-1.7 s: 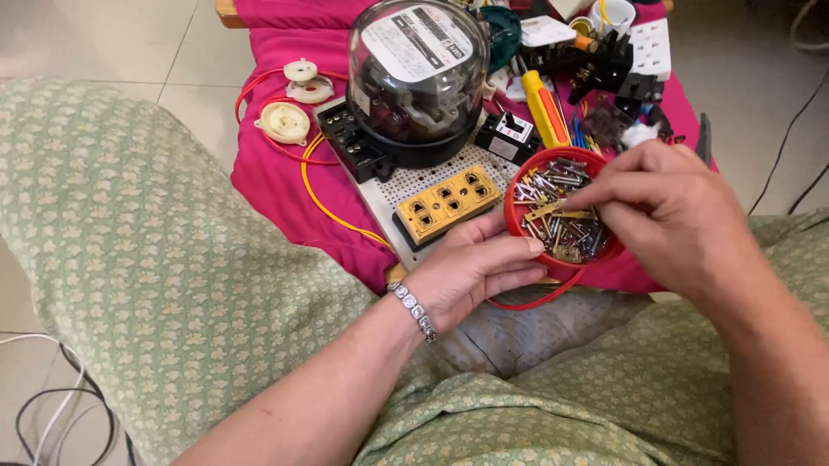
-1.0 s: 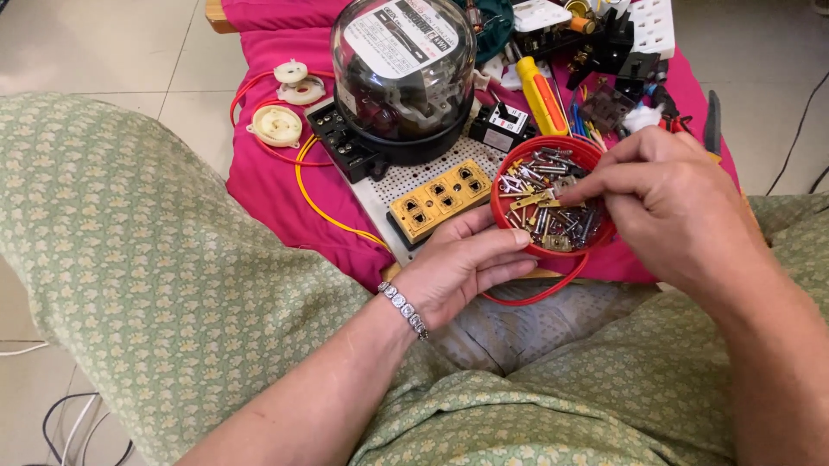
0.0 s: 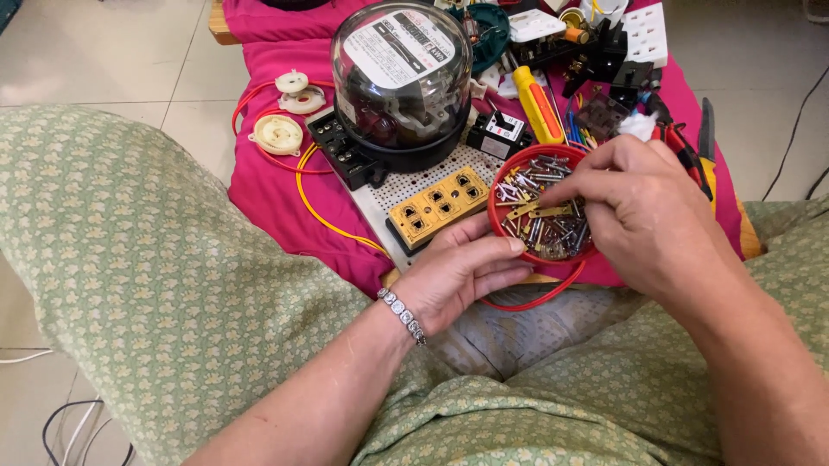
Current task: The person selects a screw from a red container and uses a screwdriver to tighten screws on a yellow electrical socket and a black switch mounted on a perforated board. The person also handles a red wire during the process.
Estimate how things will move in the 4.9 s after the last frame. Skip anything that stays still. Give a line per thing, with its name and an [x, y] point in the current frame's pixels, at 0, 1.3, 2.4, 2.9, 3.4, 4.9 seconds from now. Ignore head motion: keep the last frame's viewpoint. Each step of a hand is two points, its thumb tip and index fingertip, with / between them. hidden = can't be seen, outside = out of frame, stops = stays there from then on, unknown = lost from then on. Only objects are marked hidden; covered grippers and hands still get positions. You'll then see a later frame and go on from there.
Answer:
red container of screws: [547, 203] [548, 207] [549, 208] [566, 213] stops
left hand: [515, 247]/[524, 221] [516, 247]/[525, 223] [516, 247]/[526, 223] [532, 248]/[540, 229] [539, 252]/[548, 230] [538, 251]/[547, 231]
right hand: [600, 198]/[551, 203] [585, 206]/[539, 214] [600, 203]/[555, 205] [627, 197]/[587, 191] [622, 191]/[587, 186] [601, 189]/[569, 184]

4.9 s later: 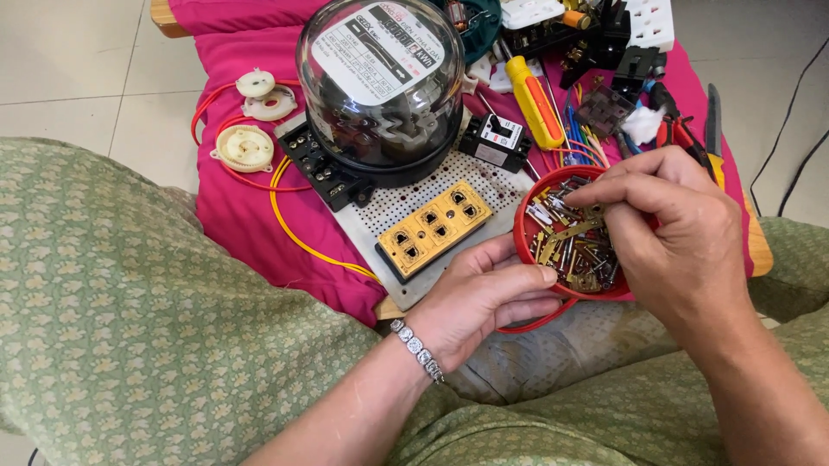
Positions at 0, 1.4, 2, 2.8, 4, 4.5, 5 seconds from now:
red container of screws: [575, 233] [553, 209] [546, 206] stops
left hand: [545, 277]/[552, 247] [522, 260]/[525, 233] stops
right hand: [614, 204]/[578, 201] [622, 201]/[580, 200] [600, 207]/[548, 200] [602, 205]/[563, 206] [624, 204]/[591, 209] [613, 217]/[570, 236] [611, 220]/[570, 247]

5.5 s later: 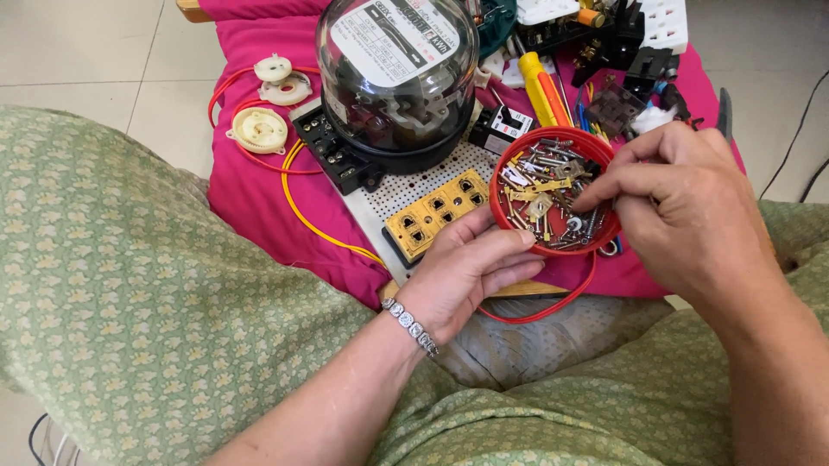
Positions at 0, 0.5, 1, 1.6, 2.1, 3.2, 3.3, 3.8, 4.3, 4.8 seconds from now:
red container of screws: [554, 190] [554, 190] [549, 189] [546, 192] [584, 225] [633, 159] [631, 161] [626, 162] stops
small metal screw: hidden hidden [550, 225] [547, 226] [646, 173] [712, 142] [708, 141] [569, 163] [456, 195] [427, 209]
left hand: [523, 238]/[527, 213] [523, 240]/[526, 213] [517, 237]/[520, 210] [520, 240]/[524, 213] [545, 254]/[535, 227] [628, 188]/[584, 159] [628, 189]/[590, 170] [534, 228]/[533, 218] [441, 259]/[396, 198] [430, 253]/[401, 205]
right hand: [625, 191]/[587, 201] [611, 221]/[565, 240] [572, 233]/[564, 218] [560, 234]/[565, 222] [654, 191]/[652, 186] [736, 152]/[727, 142] [729, 153]/[722, 141] [586, 175]/[573, 163] [466, 200]/[460, 183] [435, 210]/[428, 203]

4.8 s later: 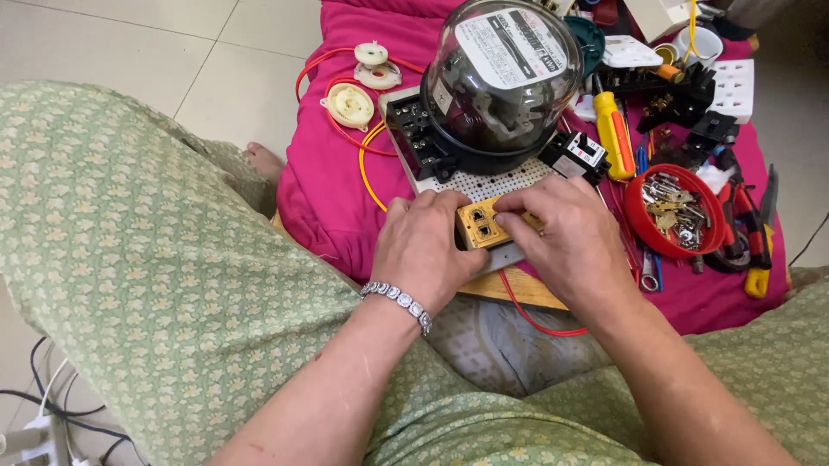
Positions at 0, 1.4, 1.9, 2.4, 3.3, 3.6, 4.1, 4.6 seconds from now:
red-handled screwdriver: [633, 213] [633, 213] [633, 213] [633, 213] [636, 228] [641, 235] [674, 222] outside
black switch with white label: [576, 155] [576, 155] [590, 160] [585, 167] [578, 179] [573, 182] [590, 196] [577, 197]
yellow electrical socket: [492, 223] [508, 217] [473, 229] [473, 229] [473, 229] [473, 229] [489, 227] [505, 225]
small metal screw: [494, 215] hidden hidden hidden hidden hidden hidden [522, 217]
left hand: [485, 258]/[463, 206] [493, 226]/[489, 224] [578, 215]/[594, 173] [592, 199]/[592, 159] [576, 218]/[604, 185] [567, 234]/[593, 186] [568, 233]/[592, 170] [504, 234]/[486, 205]
right hand: [501, 218]/[496, 209] [620, 240]/[622, 237] [609, 252]/[624, 244] [604, 246]/[617, 225] [613, 249]/[629, 246] [619, 261]/[644, 266] [645, 245]/[670, 263] outside

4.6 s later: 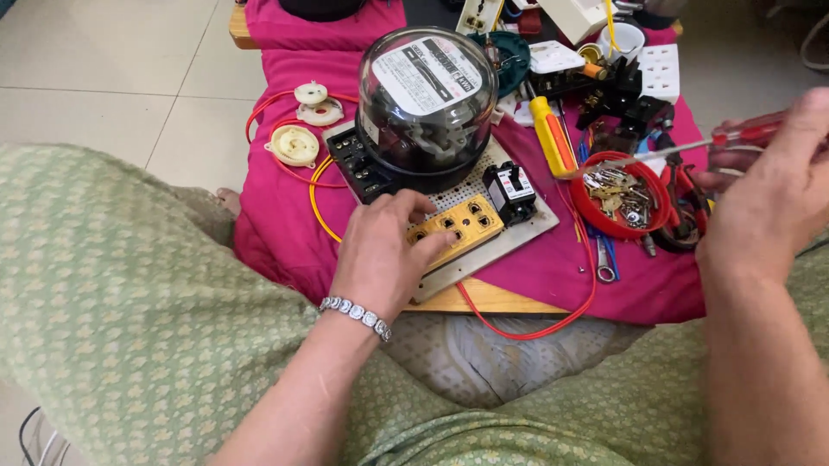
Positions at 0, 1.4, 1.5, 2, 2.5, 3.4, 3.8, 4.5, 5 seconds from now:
red-handled screwdriver: [706, 141] [595, 105] [594, 95] [569, 100] [560, 102] [512, 109] [516, 110] stops
yellow electrical socket: [452, 230] [457, 228] [457, 229] [456, 228] [455, 227] [463, 225] [458, 226] [463, 225] [476, 224]
left hand: [447, 239]/[428, 214] [465, 247]/[450, 198] [464, 251]/[450, 199] [461, 259]/[451, 198] [460, 259]/[450, 198] [469, 226]/[462, 212] [478, 249]/[455, 201] [471, 227]/[465, 214] [466, 223]/[458, 221]
right hand: [821, 101]/[758, 116] [538, 136]/[538, 134] [538, 127]/[537, 125] [519, 137]/[520, 140] [513, 141]/[512, 144] [484, 175]/[478, 164] [474, 175]/[490, 175] [464, 174]/[491, 178] [532, 99]/[514, 50]

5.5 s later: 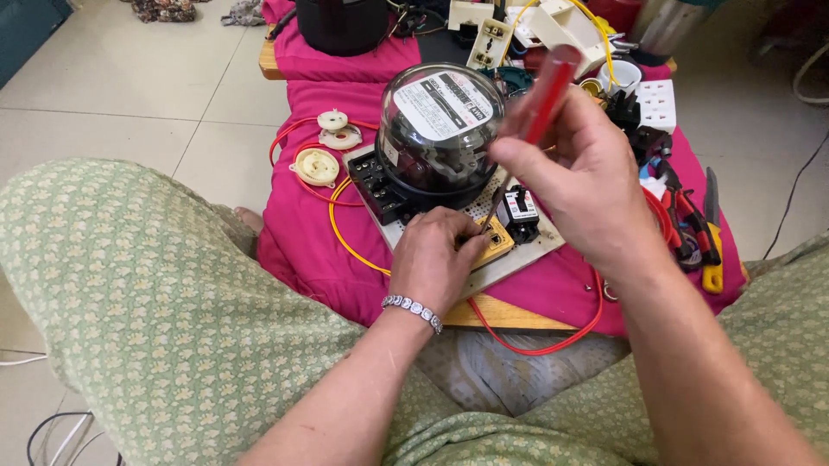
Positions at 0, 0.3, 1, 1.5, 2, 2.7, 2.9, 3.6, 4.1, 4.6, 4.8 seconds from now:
red-handled screwdriver: [526, 142] [531, 138] [526, 135] [526, 136] [532, 134] [536, 133] [543, 134] [524, 147] [501, 146] [503, 152] [540, 115]
left hand: [480, 241]/[474, 241] [480, 241]/[471, 239] [481, 239]/[470, 240] [477, 241]/[470, 239] [489, 261]/[475, 216] [489, 265]/[467, 215] [490, 266]/[471, 217] [482, 233]/[486, 220] stops
right hand: [500, 155]/[513, 117] [500, 144]/[505, 121] [501, 150]/[536, 100] [520, 156]/[512, 113] [519, 151]/[508, 123] [518, 133]/[530, 108] [529, 124]/[535, 105] [526, 27]/[506, 59] [499, 3]/[496, 42] outside/[506, 87] [551, 2]/[520, 61]

